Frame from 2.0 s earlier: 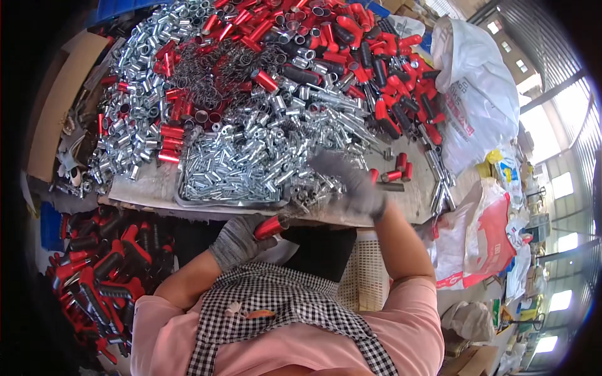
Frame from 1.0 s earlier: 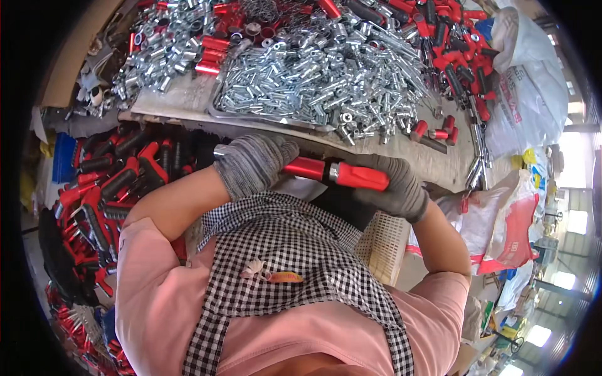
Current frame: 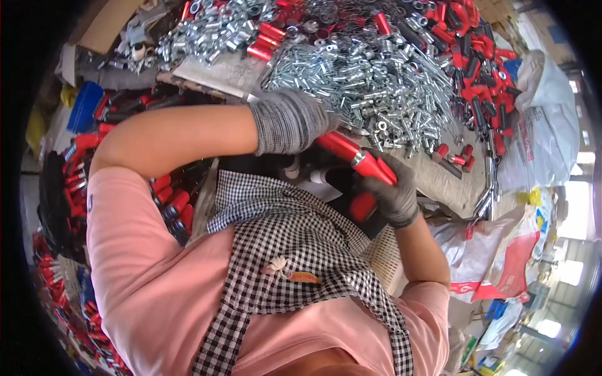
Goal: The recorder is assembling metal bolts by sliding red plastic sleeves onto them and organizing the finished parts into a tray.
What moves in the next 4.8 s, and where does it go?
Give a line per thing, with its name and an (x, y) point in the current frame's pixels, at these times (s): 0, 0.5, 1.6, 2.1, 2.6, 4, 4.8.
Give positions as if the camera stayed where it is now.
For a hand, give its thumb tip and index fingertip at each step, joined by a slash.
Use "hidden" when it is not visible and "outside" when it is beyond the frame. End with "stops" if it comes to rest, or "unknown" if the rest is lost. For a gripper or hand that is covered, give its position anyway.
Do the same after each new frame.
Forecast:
red and black pistol-grip handle: (374, 180) (373, 183) (374, 202) (348, 211) (383, 171) (370, 193) (366, 199)
chrome barrel with red sleeve: (315, 134) (312, 151) (310, 177) (316, 105) (321, 127) (312, 164) (317, 139)
left hand: (307, 143)/(317, 125) (299, 167)/(311, 146) (306, 201)/(306, 185) (315, 113)/(331, 103) (313, 136)/(321, 123) (312, 182)/(309, 164) (315, 139)/(322, 126)
right hand: (372, 182)/(357, 159) (360, 187)/(358, 155) (367, 207)/(359, 185) (364, 163)/(325, 153) (371, 175)/(377, 146) (365, 194)/(365, 165) (363, 184)/(351, 166)

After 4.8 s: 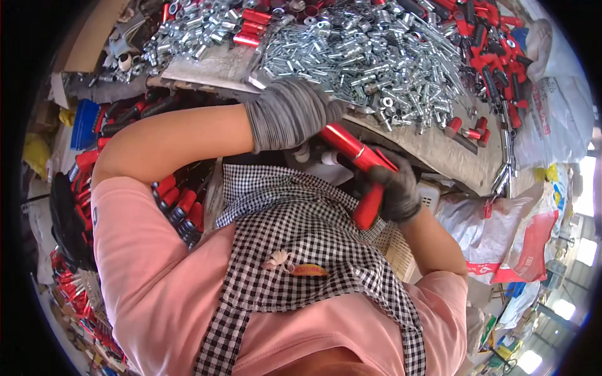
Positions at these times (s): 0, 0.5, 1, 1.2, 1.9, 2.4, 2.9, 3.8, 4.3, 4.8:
red and black pistol-grip handle: (374, 186) (379, 175) (387, 171) (350, 180) (280, 155) (259, 183) (268, 181) (285, 179) hidden hidden
chrome barrel with red sleeve: (318, 125) (314, 141) (305, 175) (297, 151) (291, 102) (301, 150) (302, 160) (319, 151) (313, 161) (320, 167)
small steel nozzle: hidden hidden hidden hidden hidden (435, 109) (335, 153) (336, 144) (326, 159) (342, 158)
left hand: (316, 126)/(322, 111) (313, 157)/(316, 137) (304, 194)/(298, 189) (302, 166)/(300, 147) (308, 93)/(316, 89) (323, 147)/(322, 158) (336, 168)/(352, 143) (337, 161)/(339, 147) (323, 175)/(345, 163) (339, 175)/(340, 167)
right hand: (370, 170)/(357, 151) (363, 185)/(356, 163) (370, 182)/(356, 162) (347, 188)/(345, 159) (346, 164)/(352, 121) (430, 111)/(439, 103) (337, 164)/(333, 144) (453, 96)/(455, 84) (335, 175)/(333, 155) (355, 171)/(353, 117)

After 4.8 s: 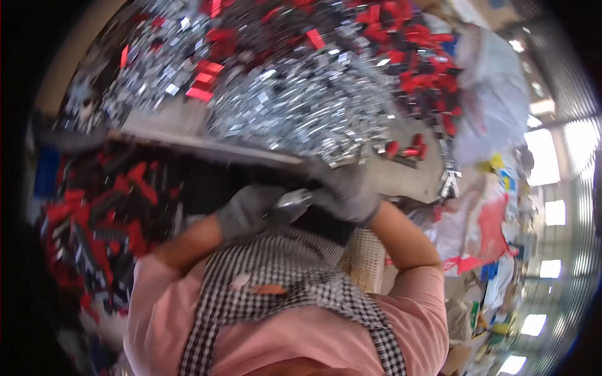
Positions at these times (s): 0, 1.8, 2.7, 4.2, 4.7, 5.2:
chrome barrel with red sleeve: (277, 209) (288, 207) (278, 183) (288, 212) (287, 209) hidden
left hand: (295, 214)/(295, 206) (305, 190)/(314, 190) (292, 138)/(306, 149) (292, 199)/(298, 199) (302, 200)/(308, 202) (284, 201)/(289, 204)
right hand: (309, 208)/(302, 162) (304, 208)/(300, 205) (311, 195)/(306, 198) (298, 215)/(295, 212) (299, 212)/(294, 210) (284, 188)/(285, 182)

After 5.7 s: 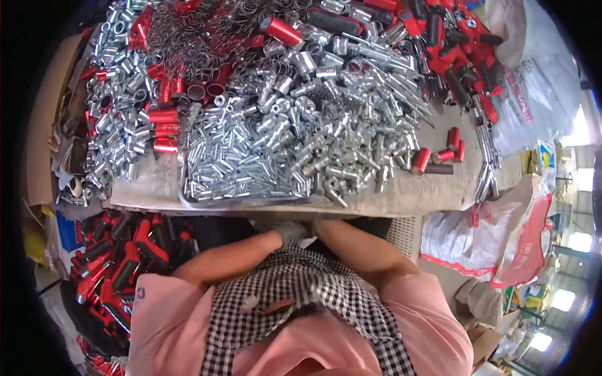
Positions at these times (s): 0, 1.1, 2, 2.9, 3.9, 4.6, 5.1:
red and black pistol-grip handle: hidden (357, 286) (359, 251) hidden hidden hidden hidden
long steel tube: hidden hidden hidden (411, 74) (287, 228) (288, 234) (319, 197)
left hand: (313, 233)/(319, 225) (295, 324)/(300, 316) (296, 190)/(301, 177) (311, 231)/(318, 215) (277, 232)/(278, 194) (286, 257)/(297, 223) (275, 210)/(283, 123)
right hand: (292, 196)/(289, 188) (380, 278)/(335, 280) (363, 238)/(372, 230) (400, 90)/(411, 75) (289, 254)/(284, 208) (291, 247)/(279, 214) (313, 218)/(308, 187)

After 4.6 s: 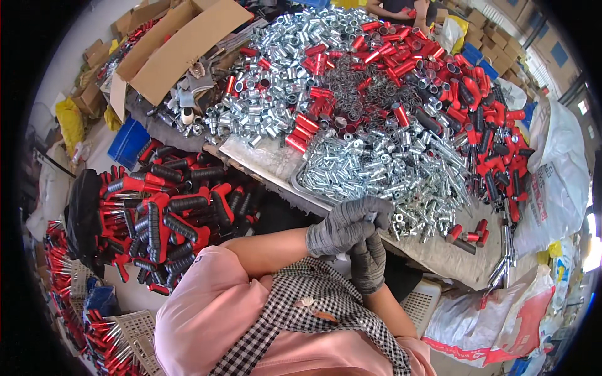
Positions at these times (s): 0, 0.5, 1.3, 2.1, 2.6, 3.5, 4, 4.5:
long steel tube: (370, 226) (393, 215) (374, 207) (383, 203) (361, 240) (408, 259) (394, 246) (360, 161)
short chrome sleeve: hidden hidden hidden hidden (347, 228) (404, 219) (390, 210) (362, 138)
left hand: (374, 227)/(388, 209) (386, 192)/(410, 151) (349, 44)/(352, 40) (370, 42)/(366, 38) (349, 245)/(357, 229) (317, 148)/(303, 129) (313, 156)/(310, 142) (317, 164)/(326, 157)
right hand: (362, 242)/(358, 222) (386, 224)/(388, 207) (375, 222)/(374, 209) (376, 222)/(383, 204) (359, 251)/(371, 221) (422, 260)/(402, 253) (396, 244)/(389, 232) (348, 155)/(352, 157)

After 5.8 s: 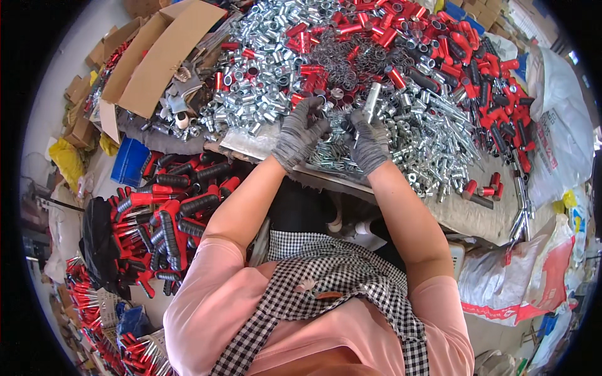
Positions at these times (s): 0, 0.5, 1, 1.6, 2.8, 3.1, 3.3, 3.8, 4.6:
long steel tube: (366, 118) (365, 115) (346, 131) (364, 114) (385, 115) (381, 109) (369, 108) (372, 106) (386, 106)
short chrome sleeve: (373, 94) (369, 89) (329, 132) (369, 93) (385, 92) (373, 97) (362, 93) (378, 91) (396, 92)
wire coil spring: hidden hidden hidden (339, 112) (353, 101) (332, 99) (325, 101) (338, 97) (321, 96)
left hand: (327, 125)/(320, 102) (316, 109)/(318, 104) (319, 109)/(319, 105) (333, 114)/(325, 114) (340, 108)/(345, 92) (328, 93)/(330, 105) (326, 97)/(321, 100) (341, 110)/(335, 84) (325, 95)/(329, 98)
right hand: (353, 110)/(357, 110) (348, 117)/(355, 112) (351, 126)/(344, 116) (344, 115)/(350, 104) (372, 119)/(366, 109) (366, 112)/(372, 99) (356, 110)/(363, 98) (355, 102)/(357, 102) (361, 105)/(371, 95)

